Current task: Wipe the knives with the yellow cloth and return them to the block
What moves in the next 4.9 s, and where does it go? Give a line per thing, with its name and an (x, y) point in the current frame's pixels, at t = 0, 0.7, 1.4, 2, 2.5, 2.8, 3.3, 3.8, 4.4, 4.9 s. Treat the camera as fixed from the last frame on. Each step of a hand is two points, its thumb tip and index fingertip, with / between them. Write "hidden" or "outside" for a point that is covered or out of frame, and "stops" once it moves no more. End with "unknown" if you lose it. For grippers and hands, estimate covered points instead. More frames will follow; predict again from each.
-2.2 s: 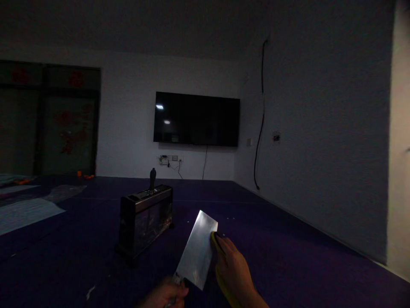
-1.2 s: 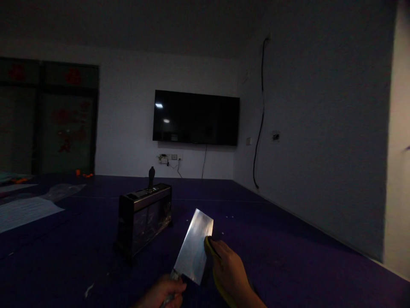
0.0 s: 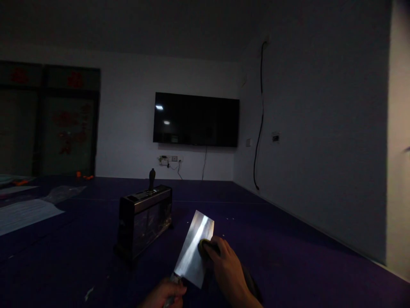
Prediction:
steel cleaver: (193, 252) (197, 256) (200, 262) (200, 262) (194, 254) (187, 247) (186, 246) (192, 248) (194, 254) (192, 253)
yellow and gray cloth: (215, 265) (222, 263) (229, 268) (228, 267) (217, 265) (223, 274) (223, 276) (222, 275) (218, 269) (217, 268)
left hand: (181, 287)/(175, 302) (185, 293)/(176, 305) (191, 301)/(179, 303) (185, 305)/(181, 305) (184, 292)/(176, 305) (181, 281)/(171, 300) (180, 279)/(167, 300) (181, 283)/(171, 303) (188, 290)/(175, 306) (189, 290)/(174, 307)
right hand: (212, 254)/(202, 246) (220, 254)/(207, 242) (233, 251)/(219, 234) (232, 251)/(219, 235) (217, 256)/(203, 246) (201, 265)/(193, 262) (191, 277)/(188, 274) (200, 267)/(192, 264) (209, 258)/(199, 251) (207, 259)/(197, 252)

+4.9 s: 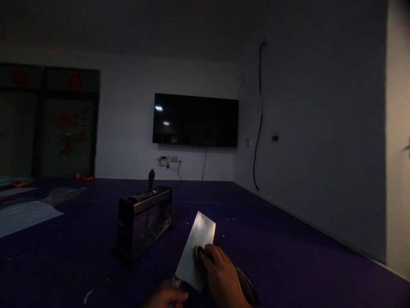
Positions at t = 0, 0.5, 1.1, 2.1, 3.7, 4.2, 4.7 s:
steel cleaver: (192, 254) (188, 248) (192, 249) (198, 261) hidden hidden (198, 262)
yellow and gray cloth: (217, 269) (224, 277) (227, 278) (222, 265) (230, 266) (226, 263) (220, 267)
left hand: (188, 292)/outside (188, 286)/outside (191, 278)/(193, 290) (185, 304)/(182, 300) unknown
right hand: (206, 260)/(197, 253) (191, 277)/(187, 273) (195, 274)/(190, 273) (224, 256)/(210, 242) (231, 247)/(217, 229) (226, 250)/(211, 236) (210, 256)/(200, 250)

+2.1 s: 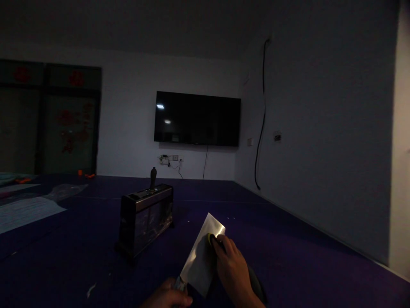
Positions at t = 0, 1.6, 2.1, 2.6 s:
yellow and gray cloth: (223, 264) (232, 264) (227, 261) (221, 265)
right hand: (225, 254)/(211, 240) (232, 246)/(219, 228) (227, 249)/(212, 235) (212, 254)/(201, 248)

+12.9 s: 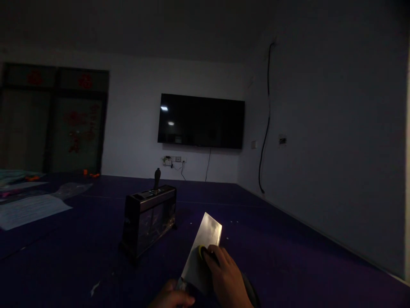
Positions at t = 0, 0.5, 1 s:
yellow and gray cloth: (218, 270) (229, 278) (228, 279)
right hand: (212, 263)/(200, 253) (193, 281)/(190, 278) (197, 275)/(192, 270)

